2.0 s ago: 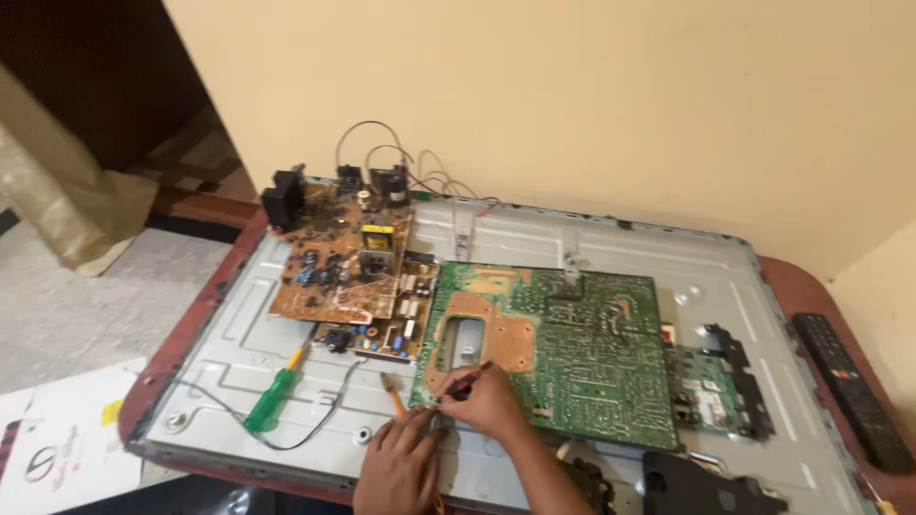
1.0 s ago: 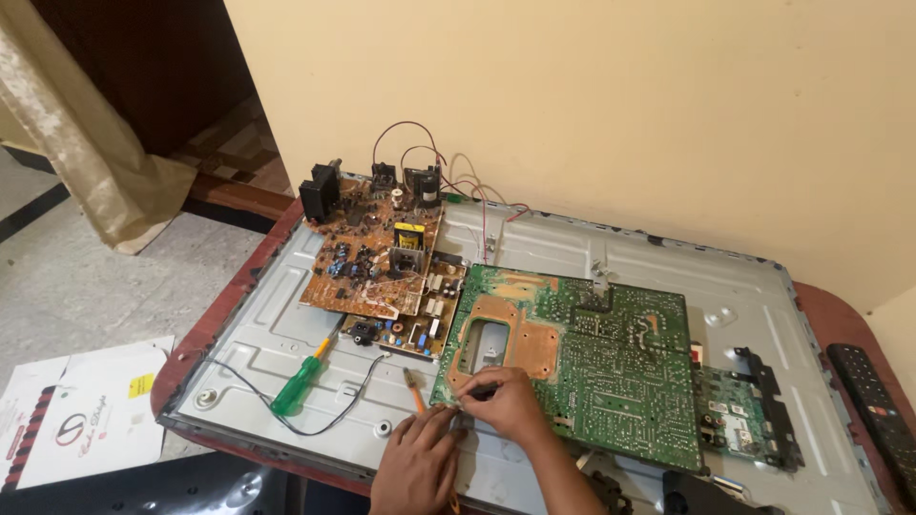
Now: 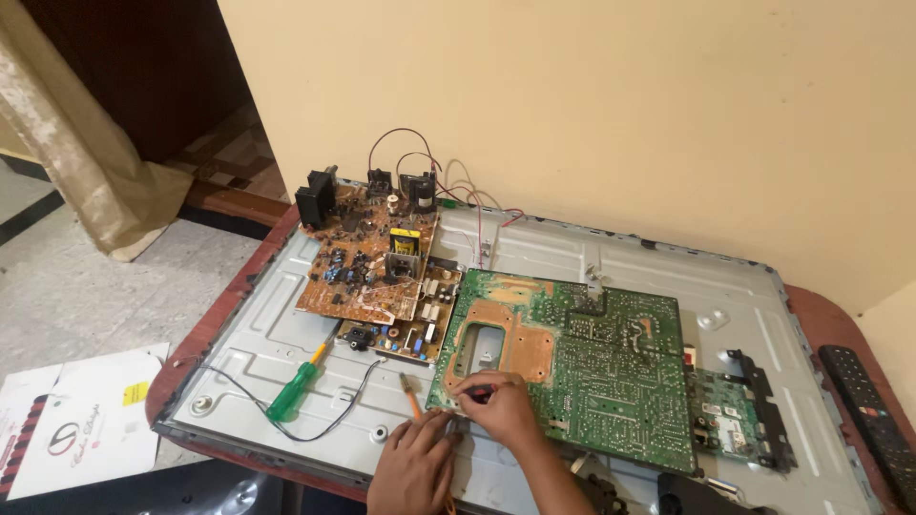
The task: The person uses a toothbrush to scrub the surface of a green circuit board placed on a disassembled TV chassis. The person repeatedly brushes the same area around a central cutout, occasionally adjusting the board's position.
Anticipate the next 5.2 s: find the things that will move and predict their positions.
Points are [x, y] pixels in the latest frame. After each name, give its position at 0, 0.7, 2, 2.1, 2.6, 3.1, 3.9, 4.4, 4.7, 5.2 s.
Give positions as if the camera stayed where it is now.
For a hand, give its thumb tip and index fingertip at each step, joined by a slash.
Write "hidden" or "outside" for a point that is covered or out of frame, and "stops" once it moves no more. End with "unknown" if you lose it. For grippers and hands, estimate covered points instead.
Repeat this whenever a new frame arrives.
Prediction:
orange toothbrush: [418, 413] [418, 413] [403, 404] [419, 442] [430, 413] [417, 415] [421, 355] [428, 359] stops
small red and black scraping tool: [479, 391] [485, 387] [493, 375] [490, 370] [471, 369] [484, 358] [476, 364] [473, 371] stops
left hand: [450, 461]/[456, 435] [452, 458]/[458, 432] [389, 443]/[390, 418] [409, 452]/[418, 427] [402, 453]/[412, 424] [393, 455]/[405, 414] [416, 386]/[412, 355] [433, 393]/[421, 360] stops
right hand: [460, 397]/[459, 391] [462, 398]/[464, 393] [474, 372]/[473, 366] [470, 369]/[469, 363] [456, 365]/[456, 355] [467, 352]/[462, 345] [453, 370]/[460, 367] [451, 379]/[458, 378] stops

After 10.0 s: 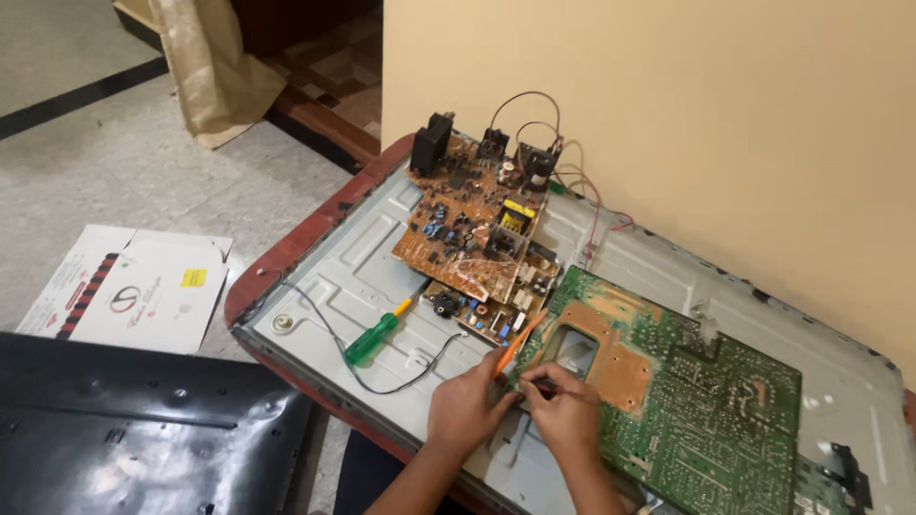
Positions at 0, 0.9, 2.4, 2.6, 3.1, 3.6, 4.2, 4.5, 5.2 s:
small red and black scraping tool: [548, 388] [544, 390] [549, 393] [556, 397] [557, 393] [549, 385] [557, 392] [575, 390] [576, 399]
right hand: [527, 383]/[531, 378] [524, 385]/[530, 380] [526, 390]/[533, 384] [529, 394]/[535, 386] [532, 392]/[536, 387] [525, 386]/[531, 381] [531, 389]/[535, 383] [558, 389]/[553, 374] [551, 386]/[555, 382]

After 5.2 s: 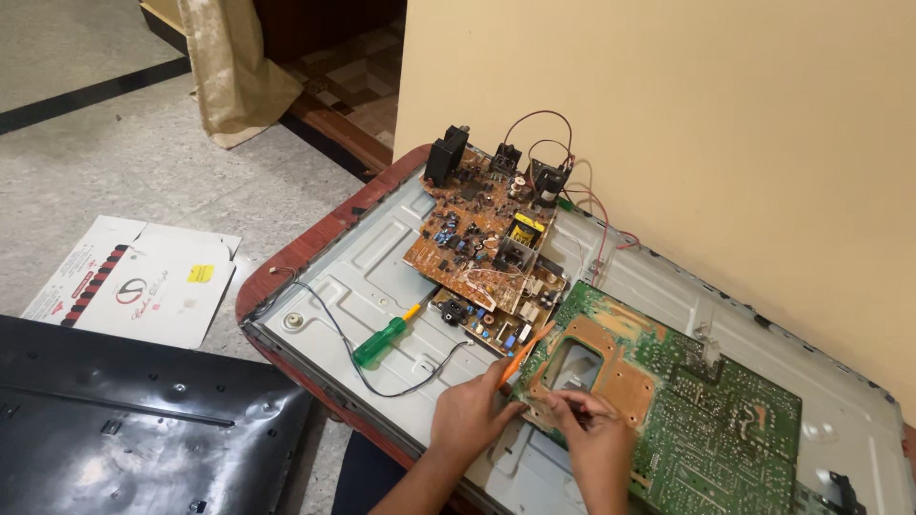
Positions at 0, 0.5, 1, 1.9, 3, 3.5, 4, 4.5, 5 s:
small red and black scraping tool: [580, 413] [567, 422] [577, 402] [577, 460] [584, 455] [577, 451] hidden hidden hidden
right hand: [556, 399]/[559, 395] [545, 407]/[550, 399] [570, 391]/[567, 385] [548, 446]/[546, 423] [595, 466]/[590, 445] [618, 485]/[572, 443] [584, 475]/[565, 433] [593, 471]/[562, 436] [583, 472]/[562, 433]

